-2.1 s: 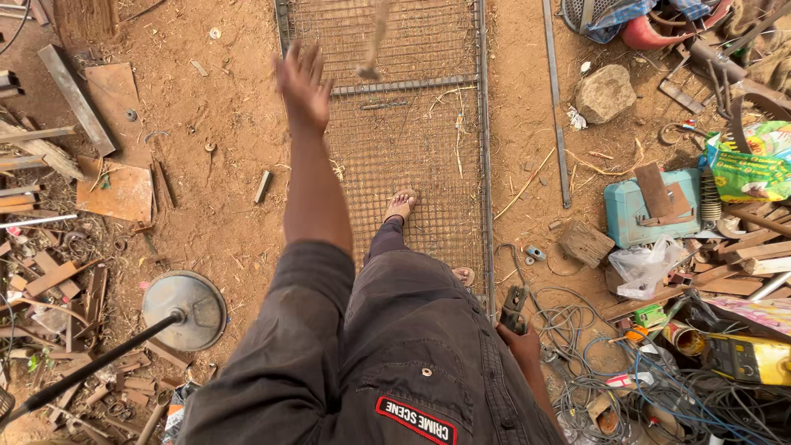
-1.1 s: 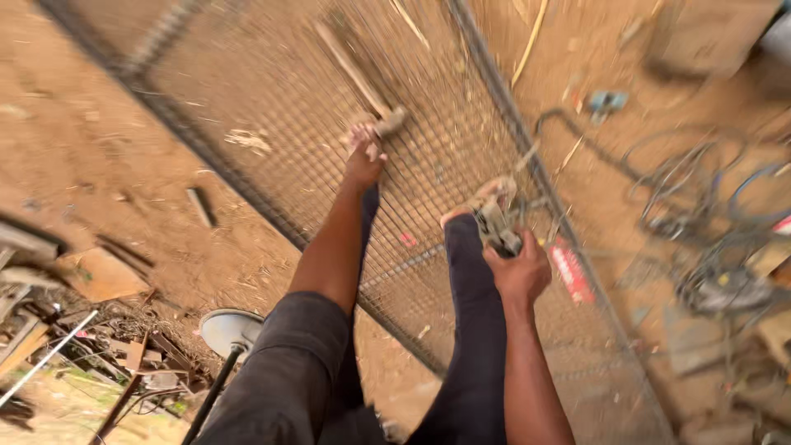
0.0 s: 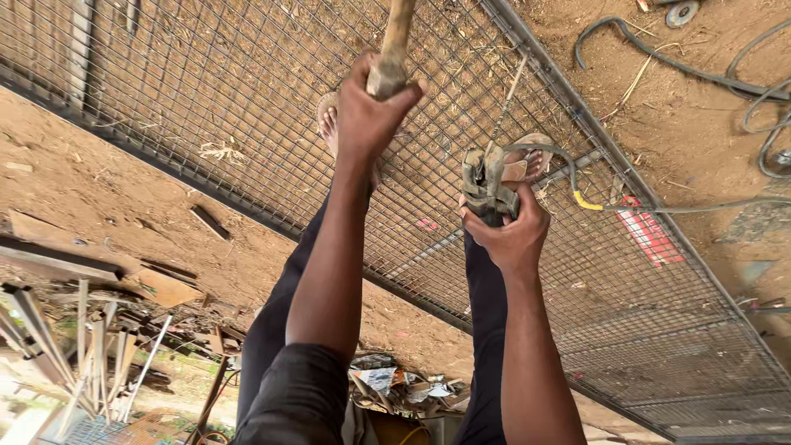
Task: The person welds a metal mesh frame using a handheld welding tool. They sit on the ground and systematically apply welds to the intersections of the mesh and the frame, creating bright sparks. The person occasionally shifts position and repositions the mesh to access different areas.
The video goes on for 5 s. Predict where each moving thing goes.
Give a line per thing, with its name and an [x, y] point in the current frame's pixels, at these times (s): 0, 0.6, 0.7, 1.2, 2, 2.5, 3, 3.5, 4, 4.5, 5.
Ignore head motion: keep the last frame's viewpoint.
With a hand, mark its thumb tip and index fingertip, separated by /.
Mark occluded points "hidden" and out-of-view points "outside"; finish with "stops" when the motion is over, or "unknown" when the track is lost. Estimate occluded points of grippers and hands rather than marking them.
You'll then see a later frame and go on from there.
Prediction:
wooden-handled hammer: [394, 47] [401, 37] [402, 36] [394, 30] outside outside outside outside outside outside outside
welding electrode holder with cable: [489, 188] [488, 178] [487, 176] [491, 175] [526, 153] [522, 92] [505, 88] [496, 54] [473, 51] [471, 51] [467, 49]
left hand: [420, 93]/[395, 76] [415, 77]/[394, 58] [417, 72]/[397, 56] [401, 59]/[383, 41] outside [452, 18]/outside outside outside outside outside outside
right hand: [467, 209]/[494, 184] [466, 201]/[494, 178] [466, 199]/[495, 176] [469, 195]/[500, 172] [502, 171]/[528, 137] [505, 105]/[533, 64] [489, 99]/[513, 82] [485, 63]/[502, 51] [460, 53]/[480, 45] [458, 51]/[489, 44] [455, 50]/[478, 45]

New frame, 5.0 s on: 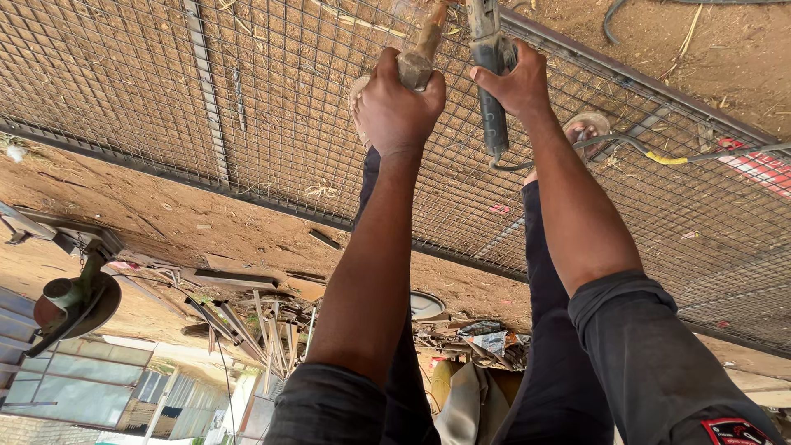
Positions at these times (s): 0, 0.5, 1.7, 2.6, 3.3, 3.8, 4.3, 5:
wooden-handled hammer: [423, 52] [425, 50] [436, 48] [429, 43] [428, 57] [404, 107] [318, 77] [224, 33]
welding electrode holder with cable: [488, 67] [488, 64] [488, 59] [504, 63] [507, 80] [501, 117] [428, 160] [424, 166]
left hand: [428, 74]/[396, 60] [434, 69]/[401, 56] [451, 67]/[419, 53] [436, 69]/[409, 64] [441, 79]/[412, 74] [413, 132]/[395, 124] [329, 96]/[313, 87] [242, 32]/[213, 29]
right hand: [475, 74]/[499, 56] [476, 71]/[505, 43] [473, 69]/[492, 42] [490, 78]/[509, 56] [492, 92]/[511, 71] [482, 131]/[506, 105] [418, 179]/[444, 161] [406, 183]/[435, 164]

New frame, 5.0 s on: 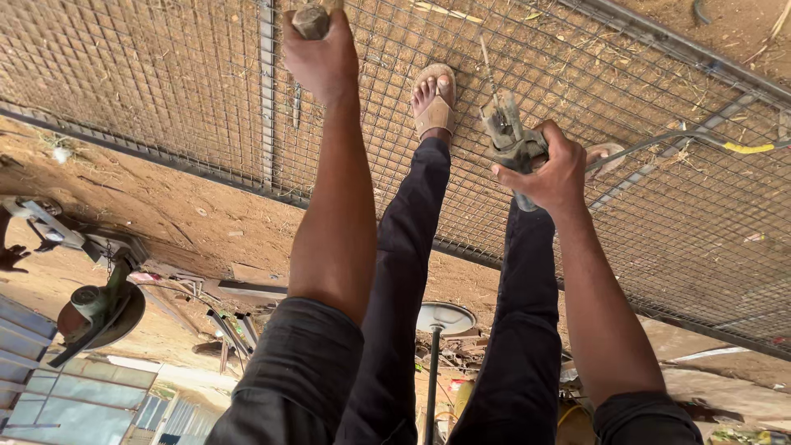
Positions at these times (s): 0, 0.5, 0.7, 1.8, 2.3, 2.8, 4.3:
wooden-handled hammer: [314, 17] [350, 14] [429, 68] [593, 68] [637, 34] [645, 35] [630, 43]
welding electrode holder with cable: [517, 148] [539, 159] [592, 191] [642, 174] [604, 112] [593, 93] [588, 93]
left hand: [333, 15]/[302, 15] [379, 11]/[333, 7] [439, 78]/[401, 66] [598, 83]/[574, 61] [636, 48]/[619, 26] [640, 51]/[625, 25] [625, 58]/[609, 43]
right hand: [496, 166]/[528, 147] [524, 184]/[554, 157] [567, 203]/[599, 180] [627, 187]/[649, 161] [596, 116]/[601, 107] [585, 96]/[591, 87] [576, 96]/[589, 88]

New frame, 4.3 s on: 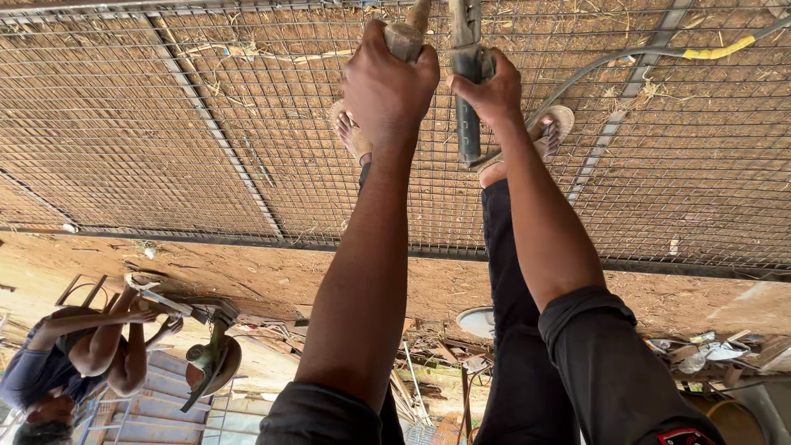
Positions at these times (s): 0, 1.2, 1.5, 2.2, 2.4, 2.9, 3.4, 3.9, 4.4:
wooden-handled hammer: [410, 32] [410, 47] [409, 40] [409, 48] [409, 47] [406, 42] [400, 47] [375, 62] [384, 59]
welding electrode holder with cable: [467, 72] [476, 67] [474, 69] [474, 68] [475, 69] [492, 72] [490, 67] [500, 71] [481, 108]
left hand: [414, 47]/[390, 41] [422, 64]/[395, 56] [419, 61]/[395, 61] [424, 70]/[399, 71] [427, 75]/[399, 72] [417, 69]/[398, 72] [408, 75]/[387, 71] [365, 68]/[346, 67] [378, 71]/[359, 72]
right hand: [451, 81]/[471, 65] [460, 76]/[482, 49] [457, 77]/[476, 58] [460, 79]/[483, 54] [462, 78]/[484, 55] [480, 60]/[490, 58] [478, 55]/[488, 56] [494, 44]/[493, 45] [463, 128]/[492, 100]

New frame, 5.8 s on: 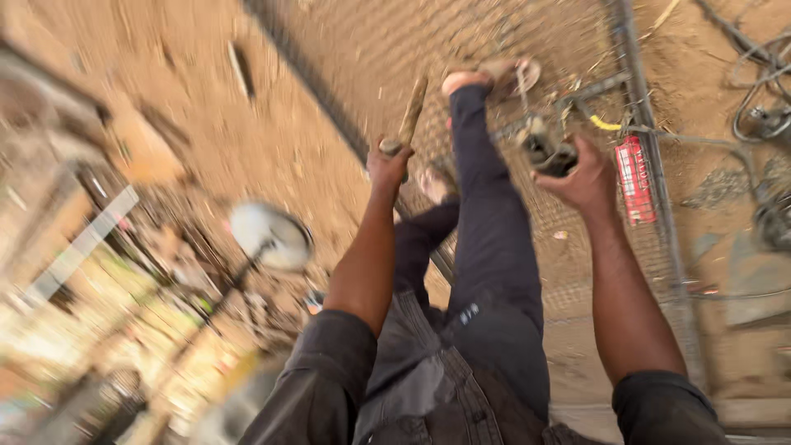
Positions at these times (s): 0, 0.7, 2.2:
wooden-handled hammer: [405, 126] [403, 255] [471, 242]
welding electrode holder with cable: [546, 151] [485, 238] [497, 197]
left hand: [412, 149]/[393, 137] [419, 268]/[410, 268] [486, 246]/[479, 248]
right hand: [533, 176]/[566, 147] [488, 261]/[496, 229] [505, 216]/[498, 187]

